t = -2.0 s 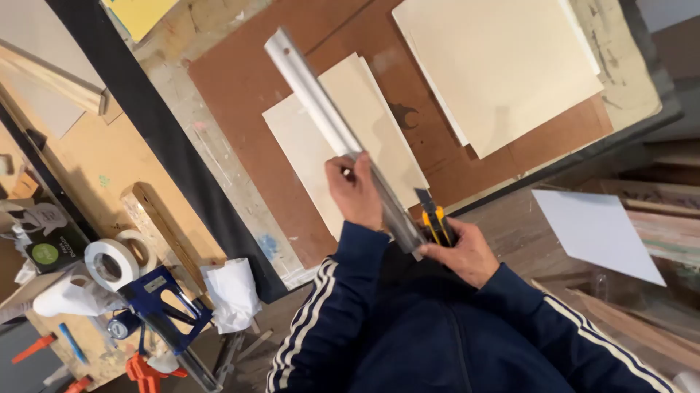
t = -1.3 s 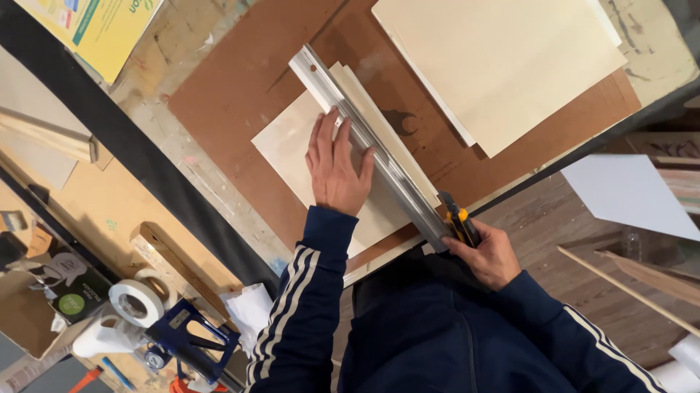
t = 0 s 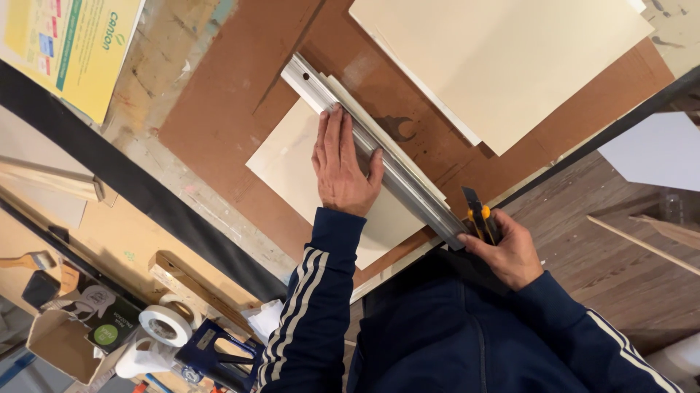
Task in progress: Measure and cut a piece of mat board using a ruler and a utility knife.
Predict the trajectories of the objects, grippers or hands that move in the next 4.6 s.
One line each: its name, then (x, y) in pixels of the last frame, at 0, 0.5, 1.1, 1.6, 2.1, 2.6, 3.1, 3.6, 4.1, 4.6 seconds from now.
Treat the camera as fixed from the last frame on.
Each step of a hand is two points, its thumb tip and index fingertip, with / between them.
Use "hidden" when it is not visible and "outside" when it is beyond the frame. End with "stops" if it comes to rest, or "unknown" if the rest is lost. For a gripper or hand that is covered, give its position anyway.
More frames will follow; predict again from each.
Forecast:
yellow and black utility knife: (480, 219) (478, 220) (479, 220) (477, 221) (478, 221) (485, 218) (483, 220) (502, 216) (358, 125) (322, 107)
right hand: (463, 239)/(470, 227) (462, 238)/(468, 225) (462, 238)/(470, 226) (461, 239)/(468, 226) (462, 239)/(467, 224) (469, 239)/(473, 230) (468, 242)/(475, 232) (486, 237)/(495, 230) (368, 144)/(357, 107) (333, 123)/(316, 92)

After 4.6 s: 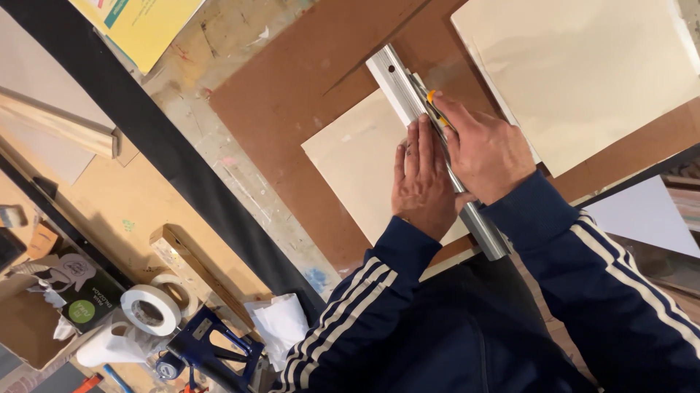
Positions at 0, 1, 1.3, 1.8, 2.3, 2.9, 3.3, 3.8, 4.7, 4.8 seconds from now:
yellow and black utility knife: (439, 110) (489, 182) (532, 240) (609, 287) (600, 254) (492, 132) (451, 86) (454, 82) (458, 100) (474, 122)
left hand: (481, 194)/(438, 127) (486, 203)/(436, 130) (491, 204)/(438, 131) (503, 202)/(447, 129) (506, 196)/(449, 125) (514, 200)/(452, 120) stops
right hand: (446, 130)/(438, 93) (506, 202)/(488, 170) (547, 261)/(533, 226) (619, 315)/(618, 269) (602, 262)/(604, 279) (501, 152)/(495, 114) (458, 103)/(448, 66) (460, 101)/(449, 63) (472, 116)/(457, 87) (488, 137)/(471, 109)

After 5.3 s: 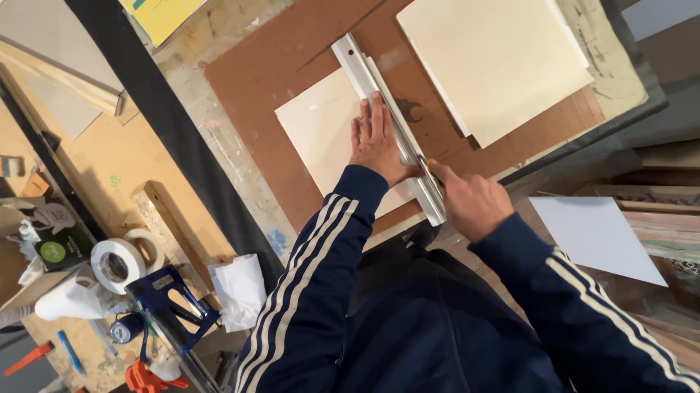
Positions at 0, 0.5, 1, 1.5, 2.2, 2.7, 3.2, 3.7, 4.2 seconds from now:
yellow and black utility knife: (435, 176) (457, 185) (396, 86) (378, 65) (372, 60) (370, 65) (404, 121) (434, 176) (443, 194)
right hand: (450, 187)/(437, 159) (464, 204)/(456, 173) (400, 102)/(394, 71) (382, 81)/(376, 54) (377, 76)/(371, 51) (379, 82)/(371, 54) (413, 138)/(404, 111) (449, 198)/(436, 165) (456, 219)/(445, 186)

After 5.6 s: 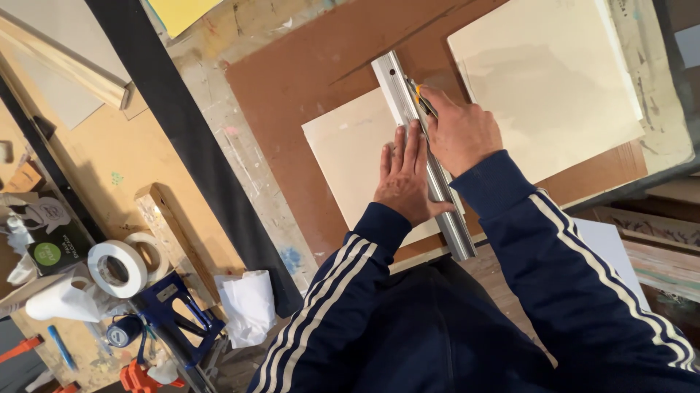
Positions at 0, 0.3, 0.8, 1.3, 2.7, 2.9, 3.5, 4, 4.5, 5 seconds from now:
yellow and black utility knife: (424, 103) (420, 97) (446, 154) (469, 209) (501, 222) (464, 163) (421, 95) (436, 134) (471, 214) (480, 233)
right hand: (429, 121)/(424, 88) (427, 114)/(420, 86) (453, 176)/(447, 143) (480, 229)/(471, 194) (506, 245)/(507, 205) (468, 183)/(468, 147) (429, 116)/(427, 86) (447, 150)/(442, 127) (488, 246)/(477, 205) (497, 270)/(483, 225)

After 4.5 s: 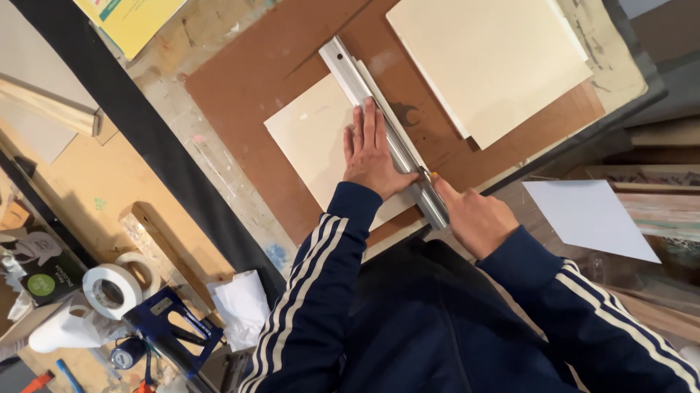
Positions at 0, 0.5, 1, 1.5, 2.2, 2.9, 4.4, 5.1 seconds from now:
yellow and black utility knife: (436, 186) (450, 203) (459, 172) (449, 150) (364, 74) (388, 104) (376, 96) (422, 144)
right hand: (458, 213)/(441, 176) (471, 235)/(450, 194) (449, 192)/(464, 181) (440, 172)/(460, 155) (374, 93)/(367, 65) (400, 129)/(389, 101) (391, 120)/(379, 91) (415, 164)/(437, 149)

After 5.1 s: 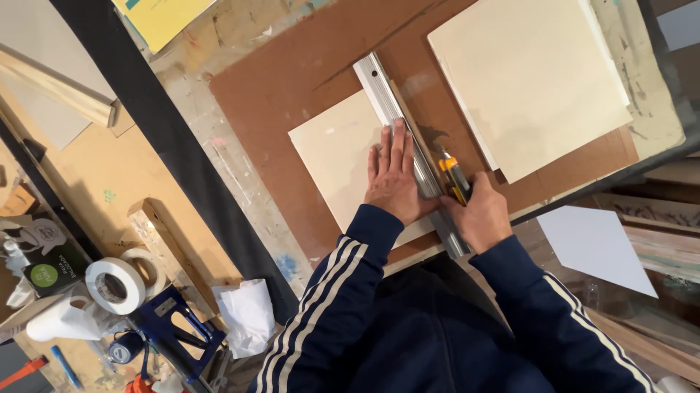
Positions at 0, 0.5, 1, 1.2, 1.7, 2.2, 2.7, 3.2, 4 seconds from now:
yellow and black utility knife: (454, 177) (473, 172) (427, 110) (404, 93) (404, 83) (404, 92) (462, 189) (481, 187) (495, 160)
thin cream mat board strip: hidden (429, 135) (419, 131) hidden hidden hidden (422, 135) (440, 131) (374, 160)
left hand: (446, 204)/(402, 133) (444, 206)/(404, 132) (449, 207)/(404, 131) (448, 208)/(405, 129) (446, 206)/(405, 126) (448, 205)/(405, 129) (447, 202)/(404, 130) (446, 204)/(405, 132) (329, 132)/(332, 120)
right hand: (444, 196)/(468, 184) (465, 188)/(487, 178) (431, 131)/(436, 101) (413, 115)/(411, 86) (412, 107)/(410, 79) (414, 117)/(411, 87) (459, 206)/(483, 196) (465, 209)/(475, 202) (470, 187)/(476, 177)

